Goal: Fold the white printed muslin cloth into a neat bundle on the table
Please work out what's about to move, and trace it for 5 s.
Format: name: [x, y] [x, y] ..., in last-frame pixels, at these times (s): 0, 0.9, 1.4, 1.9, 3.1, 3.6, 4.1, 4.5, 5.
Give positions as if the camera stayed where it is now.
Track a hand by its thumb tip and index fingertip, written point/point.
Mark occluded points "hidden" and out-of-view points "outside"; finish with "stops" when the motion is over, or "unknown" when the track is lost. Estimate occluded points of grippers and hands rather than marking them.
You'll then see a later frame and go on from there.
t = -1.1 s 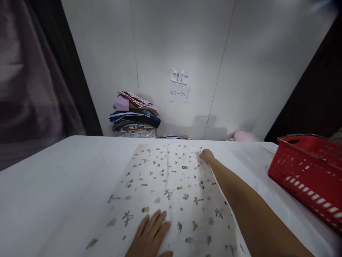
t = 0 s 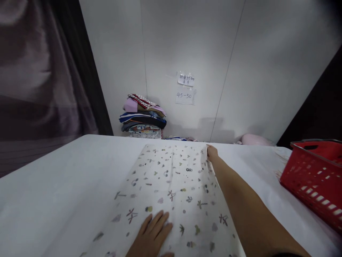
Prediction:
white printed muslin cloth: [171, 188] [173, 189] [171, 198] [169, 226] [168, 231] [169, 247] [170, 246] [168, 242] [169, 243]
left hand: [168, 252]/[175, 227] [167, 251]/[177, 225] [171, 255]/[174, 227] outside outside outside outside outside outside
right hand: [204, 145]/[204, 145] [211, 152]/[212, 148] [226, 202]/[227, 195] outside outside outside outside outside outside

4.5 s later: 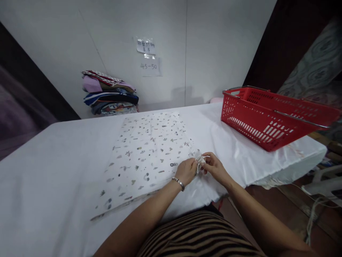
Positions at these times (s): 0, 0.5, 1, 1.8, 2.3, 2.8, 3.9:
left hand: [197, 161]/[197, 169] [197, 163]/[195, 167] [200, 164]/[199, 170] [202, 167]/[202, 166] [201, 163]/[202, 167] [202, 166]/[201, 168] [196, 164]/[196, 165]
right hand: [201, 163]/[203, 157] [204, 163]/[206, 156] [202, 164]/[203, 155] [205, 164]/[206, 156] [206, 163]/[205, 156] [206, 165]/[204, 155] [204, 165]/[200, 147]

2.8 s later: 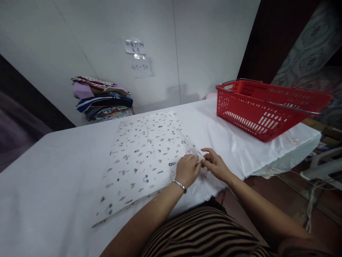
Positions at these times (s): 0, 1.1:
left hand: [200, 163]/[198, 165] [193, 162]/[194, 162]
right hand: [203, 161]/[200, 152] [201, 162]/[196, 145]

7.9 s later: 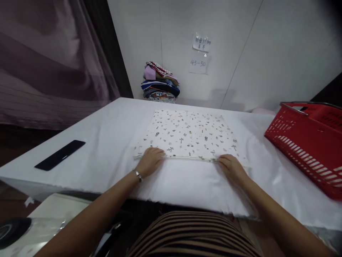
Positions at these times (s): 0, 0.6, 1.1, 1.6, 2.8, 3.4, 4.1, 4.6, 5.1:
left hand: [162, 159]/[166, 156] [182, 154]/[182, 157] [183, 156]/[183, 158] [182, 153]/[182, 155] [187, 157]/[188, 159] [188, 154]/[187, 157] [191, 156]/[191, 158] stops
right hand: [221, 162]/[216, 160] [203, 157]/[200, 158] [203, 159]/[200, 158] [204, 156]/[200, 155] [201, 160]/[198, 158] [200, 157]/[198, 156] [218, 161]/[214, 156] [225, 161]/[221, 160] [227, 159]/[224, 159]

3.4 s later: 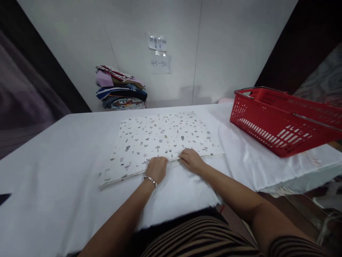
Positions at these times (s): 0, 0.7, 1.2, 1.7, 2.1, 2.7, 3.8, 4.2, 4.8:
left hand: [166, 161]/[167, 164] [170, 162]/[171, 164] [171, 162]/[171, 164] [170, 161]/[171, 163] [170, 161]/[170, 163] [170, 162]/[171, 163] [171, 166]/[172, 167] stops
right hand: [180, 160]/[178, 159] [197, 158]/[193, 155] [203, 156]/[200, 156] [204, 153]/[202, 154] [205, 156]/[201, 157] [205, 155]/[201, 155] [208, 157]/[204, 157] [210, 157]/[205, 155] [226, 149]/[224, 151]

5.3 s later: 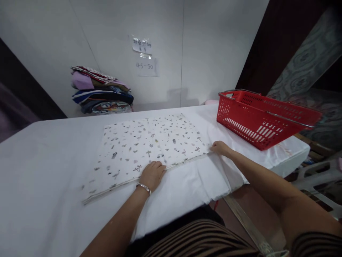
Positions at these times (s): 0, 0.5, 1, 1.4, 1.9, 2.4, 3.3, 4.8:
white printed muslin cloth: [150, 144] [150, 144] [150, 144] [151, 144] [151, 144] [151, 144] [150, 144] [160, 147]
left hand: [165, 169]/[166, 170] [165, 169]/[165, 170] [165, 169]/[165, 169] [165, 169]/[165, 169] [165, 169]/[165, 170] [165, 169]/[166, 169] [165, 169]/[165, 171] [143, 181]/[145, 179]
right hand: [211, 148]/[212, 150] [209, 151]/[207, 151] [207, 151]/[207, 153] [207, 152]/[206, 154] [207, 154]/[206, 156] [206, 153]/[204, 156] [209, 154]/[208, 157] [166, 174]/[162, 174]

